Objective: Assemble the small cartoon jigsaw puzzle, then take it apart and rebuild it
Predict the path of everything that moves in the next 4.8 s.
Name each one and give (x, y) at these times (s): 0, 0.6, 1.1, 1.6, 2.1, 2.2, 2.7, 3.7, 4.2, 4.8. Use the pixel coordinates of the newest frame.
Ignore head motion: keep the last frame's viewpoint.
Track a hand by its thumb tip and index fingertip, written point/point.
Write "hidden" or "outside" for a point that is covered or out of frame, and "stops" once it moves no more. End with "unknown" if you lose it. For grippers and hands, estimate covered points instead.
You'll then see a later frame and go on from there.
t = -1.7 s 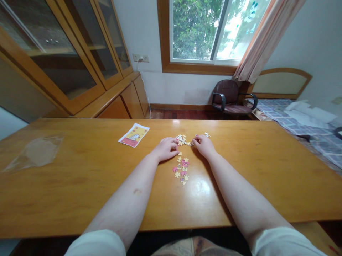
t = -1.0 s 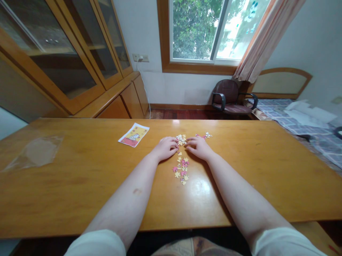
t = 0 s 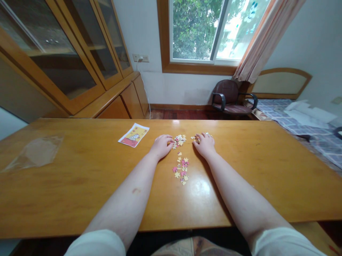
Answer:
bunch of pink and yellow jigsaw pieces: (203, 135) (203, 135) (203, 135) (203, 137) (201, 136) (200, 137) (192, 133) (193, 131) (196, 130) (196, 130)
right hand: (193, 142)/(195, 136) (189, 144)/(190, 143) (191, 142)/(192, 144) (199, 137)/(208, 132) (192, 140)/(203, 131) (192, 139)/(204, 130) (191, 134)/(193, 128) (188, 139)/(186, 132) (191, 141)/(191, 135) (188, 144)/(186, 143)

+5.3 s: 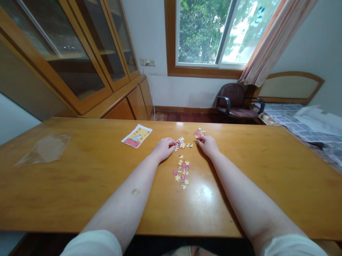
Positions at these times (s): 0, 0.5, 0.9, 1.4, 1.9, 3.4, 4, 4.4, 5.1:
right hand: (197, 140)/(196, 140) (195, 144)/(192, 141) (198, 142)/(195, 142) (198, 142)/(197, 139) (190, 147)/(189, 144) (190, 147)/(189, 146) (191, 144)/(192, 146) (186, 155)/(186, 155) (192, 144)/(191, 145)

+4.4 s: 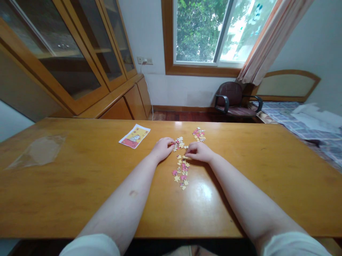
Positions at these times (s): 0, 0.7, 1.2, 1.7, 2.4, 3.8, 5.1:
left hand: (174, 145)/(176, 145) (175, 146)/(178, 144) (177, 150)/(181, 146) (177, 151)/(181, 148) (179, 153)/(182, 151) (178, 153)/(180, 153) (176, 148)/(179, 148)
right hand: (186, 155)/(186, 155) (192, 144)/(191, 144) (188, 148)/(185, 145) (187, 151)/(184, 150) (185, 152)/(183, 144) (188, 152)/(186, 153) (192, 143)/(191, 143)

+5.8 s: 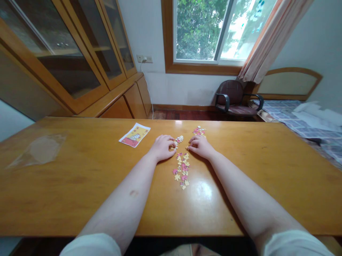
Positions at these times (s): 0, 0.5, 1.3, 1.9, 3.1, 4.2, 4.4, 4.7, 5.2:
left hand: (175, 150)/(175, 149) (177, 150)/(177, 151) (167, 144)/(172, 148) (171, 145)/(177, 143) (175, 146)/(176, 147) (173, 146)/(177, 148) (176, 148)/(179, 142) (178, 150)/(182, 145) (177, 148)/(180, 146)
right hand: (187, 148)/(190, 148) (188, 149)/(186, 151) (186, 148)/(187, 150) (184, 153)/(180, 148) (184, 152)/(180, 148) (186, 150)/(188, 151) (186, 148)/(187, 149) (186, 148)/(184, 144) (186, 148)/(184, 146)

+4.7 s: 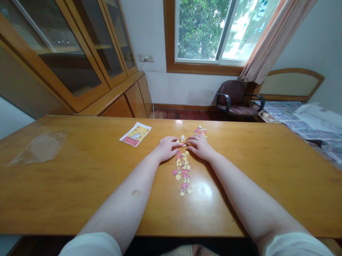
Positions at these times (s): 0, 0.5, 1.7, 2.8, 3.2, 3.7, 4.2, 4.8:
left hand: (179, 149)/(183, 145) (178, 148)/(181, 146) (180, 152)/(183, 145) (178, 148)/(180, 144) (178, 146)/(178, 147) (174, 144)/(174, 138) (176, 146)/(177, 140) (178, 146)/(178, 138)

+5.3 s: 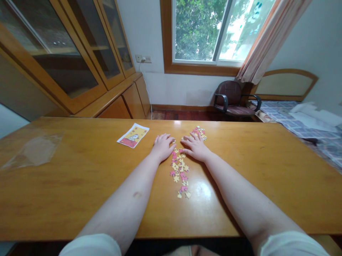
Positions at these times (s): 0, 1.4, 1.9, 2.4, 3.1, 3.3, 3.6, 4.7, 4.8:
bunch of pink and yellow jigsaw pieces: (199, 133) (199, 133) (196, 136) (191, 137) (184, 134) (181, 133) (182, 132) (179, 131) (178, 131)
right hand: (181, 150)/(181, 142) (182, 150)/(181, 141) (186, 144)/(194, 132) (187, 136)/(194, 126) (180, 137)/(182, 130) (178, 134)/(178, 130) (184, 135)/(185, 125) (180, 134)/(182, 124) (181, 134)/(182, 125)

